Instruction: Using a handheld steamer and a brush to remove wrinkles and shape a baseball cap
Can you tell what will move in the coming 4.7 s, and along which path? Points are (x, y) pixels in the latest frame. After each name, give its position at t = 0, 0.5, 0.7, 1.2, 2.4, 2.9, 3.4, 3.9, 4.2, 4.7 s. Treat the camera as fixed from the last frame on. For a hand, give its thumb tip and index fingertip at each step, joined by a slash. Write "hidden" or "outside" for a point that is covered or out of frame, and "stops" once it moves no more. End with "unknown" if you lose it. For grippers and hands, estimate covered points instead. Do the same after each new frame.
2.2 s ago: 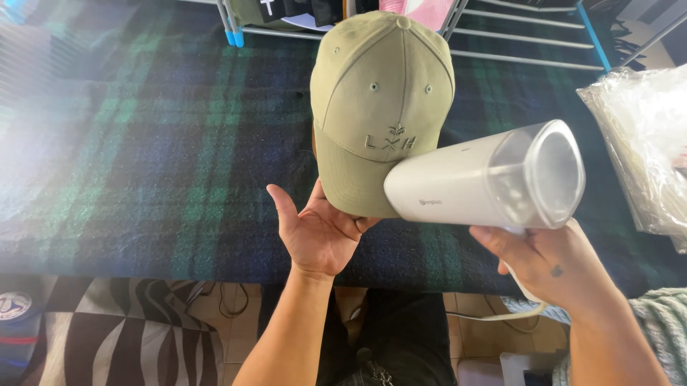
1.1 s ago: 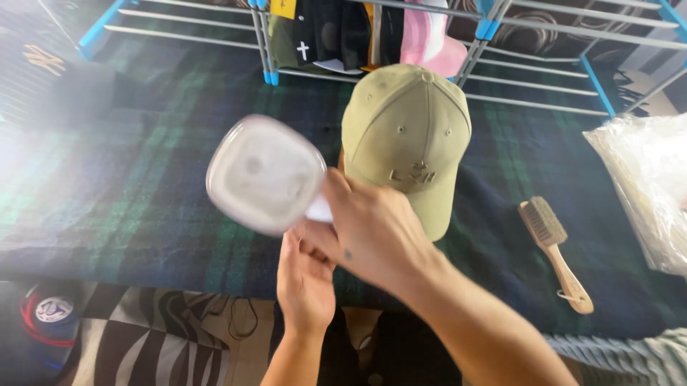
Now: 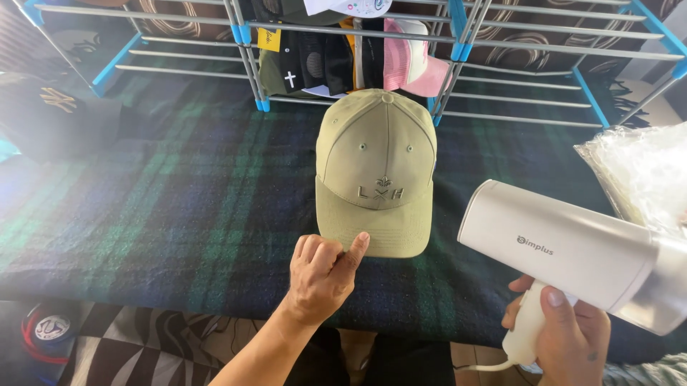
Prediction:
olive green baseball cap: (376, 169) (376, 169) (376, 169) (375, 172) (378, 172) (378, 170) (379, 168) (381, 173) (382, 169) (402, 209)
white handheld steamer: (564, 252) (539, 239) (538, 229) (504, 213) (487, 134) (509, 148) (483, 155) (473, 155) stops
left hand: (341, 240)/(365, 236) (348, 256)/(357, 239) (308, 210)/(308, 189) (323, 195)/(324, 194) (327, 93)/(331, 111) (303, 180)/(302, 179) (323, 210)/(320, 201) (329, 212)/(331, 205) (323, 183)/(323, 172) (341, 124)/(367, 122)
right hand: (550, 285)/(527, 278) (525, 271)/(514, 246) (531, 259)/(520, 230) (511, 248)/(479, 234) (508, 182)/(469, 173) (516, 160)/(496, 174) (487, 159)/(468, 178) (451, 178)/(446, 196) (445, 130)/(438, 144) (506, 121)/(505, 63)

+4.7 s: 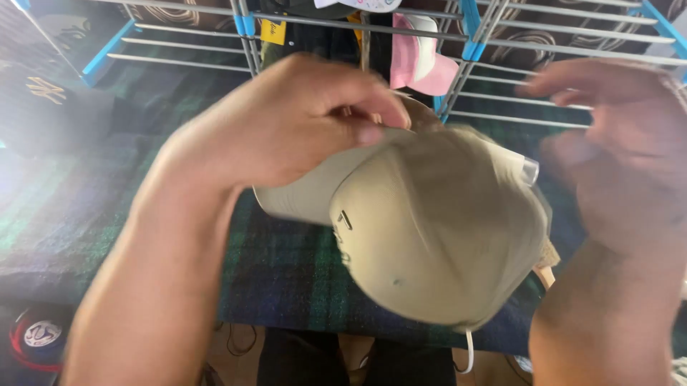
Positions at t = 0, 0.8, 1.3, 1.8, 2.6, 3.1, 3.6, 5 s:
olive green baseball cap: (424, 220) (403, 165) (400, 138) (395, 149) (393, 143) (386, 145) (387, 142) (385, 149)
white handheld steamer: (521, 167) (521, 167) (521, 167) (521, 167) (521, 167) (521, 167) (521, 167) (492, 167)
left hand: (368, 132)/(396, 130) (353, 92)/(349, 84) (359, 60)/(349, 67) (344, 101)/(344, 108) (332, 112)/(329, 125) (369, 206)/(372, 198) (372, 201)/(374, 191) (363, 222)/(367, 199)
right hand: (548, 134)/(544, 70) (462, 132)/(461, 118) (444, 101)/(441, 102) (437, 129)/(433, 132) (442, 136)/(432, 144) (421, 204)/(422, 194) (416, 201)/(418, 194) (484, 193)/(484, 193)

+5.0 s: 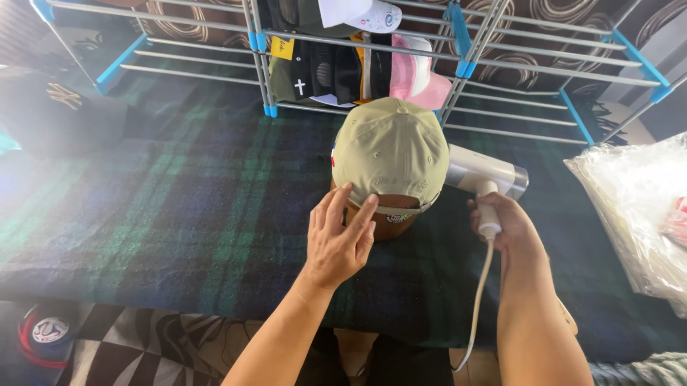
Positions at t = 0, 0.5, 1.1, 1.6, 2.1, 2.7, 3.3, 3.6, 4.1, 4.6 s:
white handheld steamer: (485, 174) (510, 130) (453, 103) (449, 219) (459, 95) (502, 233) (515, 210) (520, 229) (487, 244) (520, 136)
left hand: (369, 220)/(373, 197) (355, 216)/(355, 200) (347, 214)/(350, 198) (345, 213)/(347, 196) (356, 219)/(351, 193) (371, 214)/(357, 197) (364, 212)/(358, 205) (363, 212)/(357, 206) (363, 213)/(357, 206) (367, 213)/(364, 190)
right hand: (478, 199)/(478, 200) (520, 205)/(536, 179) (465, 174)/(473, 127) (462, 280)/(479, 267) (469, 170)/(473, 119) (478, 280)/(485, 276) (478, 252)/(490, 246) (480, 267)/(493, 261) (440, 278)/(482, 256) (497, 203)/(519, 177)

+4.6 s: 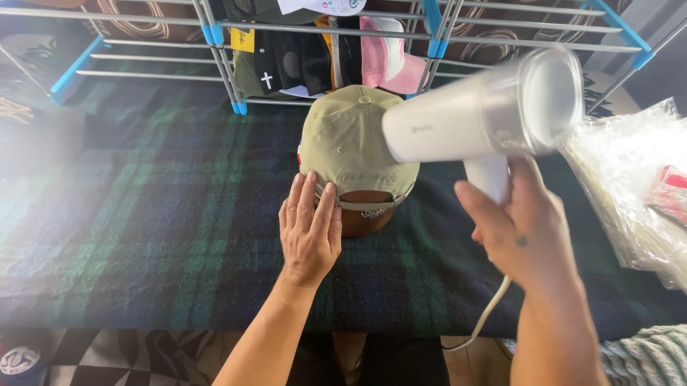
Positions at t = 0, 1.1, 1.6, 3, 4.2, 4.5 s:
white handheld steamer: (481, 116) (519, 119) (457, 74) (442, 47) (494, 134) (475, 142)
right hand: (467, 189)/(491, 159) (512, 184)/(526, 156) (481, 135)/(479, 108) (469, 91)/(469, 79) (485, 189)/(491, 175) (475, 179)/(468, 174)

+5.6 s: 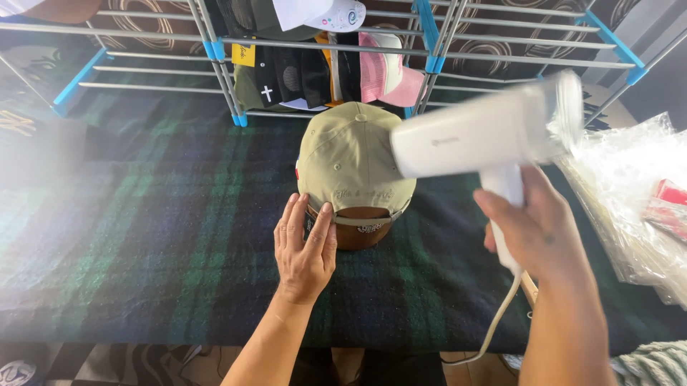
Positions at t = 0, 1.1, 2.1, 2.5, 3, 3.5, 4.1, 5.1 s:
white handheld steamer: (485, 131) (488, 208) (302, 94) (253, 200) (214, 242) (238, 157) (263, 208) (74, 178)
wooden brush: (530, 289) (530, 289) (507, 257) (467, 187) (286, 162) (298, 272) (443, 252) (230, 202)
left hand: (332, 225)/(329, 206) (413, 296)/(411, 249) (304, 155)/(305, 155) (271, 237)/(275, 213) (245, 264)/(254, 259) (263, 218)/(255, 230) (284, 240)/(284, 219) (153, 219)/(174, 203)
right hand: (484, 193)/(491, 172) (461, 257)/(457, 267) (512, 265)/(522, 266) (470, 201)/(490, 169) (366, 188)/(341, 139) (360, 282)/(332, 254) (475, 280)/(478, 238) (308, 229)/(305, 219)

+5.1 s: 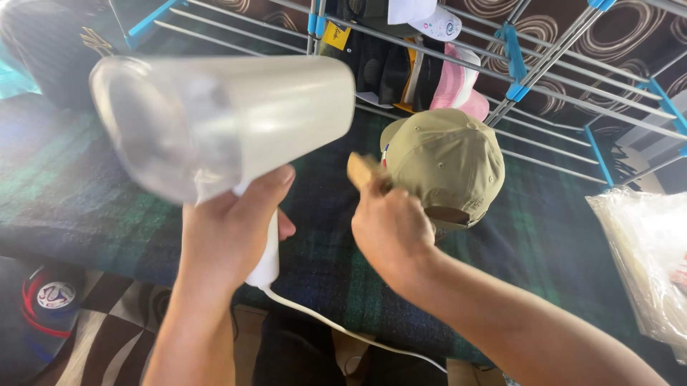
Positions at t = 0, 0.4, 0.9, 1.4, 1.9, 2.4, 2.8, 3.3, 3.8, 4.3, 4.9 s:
white handheld steamer: (231, 118) (437, 81) (336, 145) (293, 139) (358, 32) (403, 54) (340, 116) (351, 84) (468, 76) (599, 198) (550, 276)
wooden brush: (367, 177) (409, 258) (521, 249) (446, 103) (340, 183) (464, 260) (544, 250) (513, 195) (497, 225) (543, 260) (529, 176)
left hand: (296, 176)/(299, 165) (421, 139)/(408, 156) (337, 176)/(336, 184) (303, 179)/(301, 189) (359, 81)/(358, 98) (395, 84)/(383, 90) (330, 140)/(325, 153) (350, 140)/(340, 155) (453, 146)/(430, 156) (539, 217)/(511, 205) (505, 293)/(473, 259)
right hand: (388, 221)/(385, 210) (443, 298)/(424, 270) (545, 289)/(538, 257) (479, 125)/(479, 137) (359, 204)/(355, 208) (499, 302)/(486, 268) (569, 290)/(565, 261) (537, 245)/(536, 213) (487, 257)/(501, 235) (536, 278)/(542, 262) (547, 205)/(540, 194)

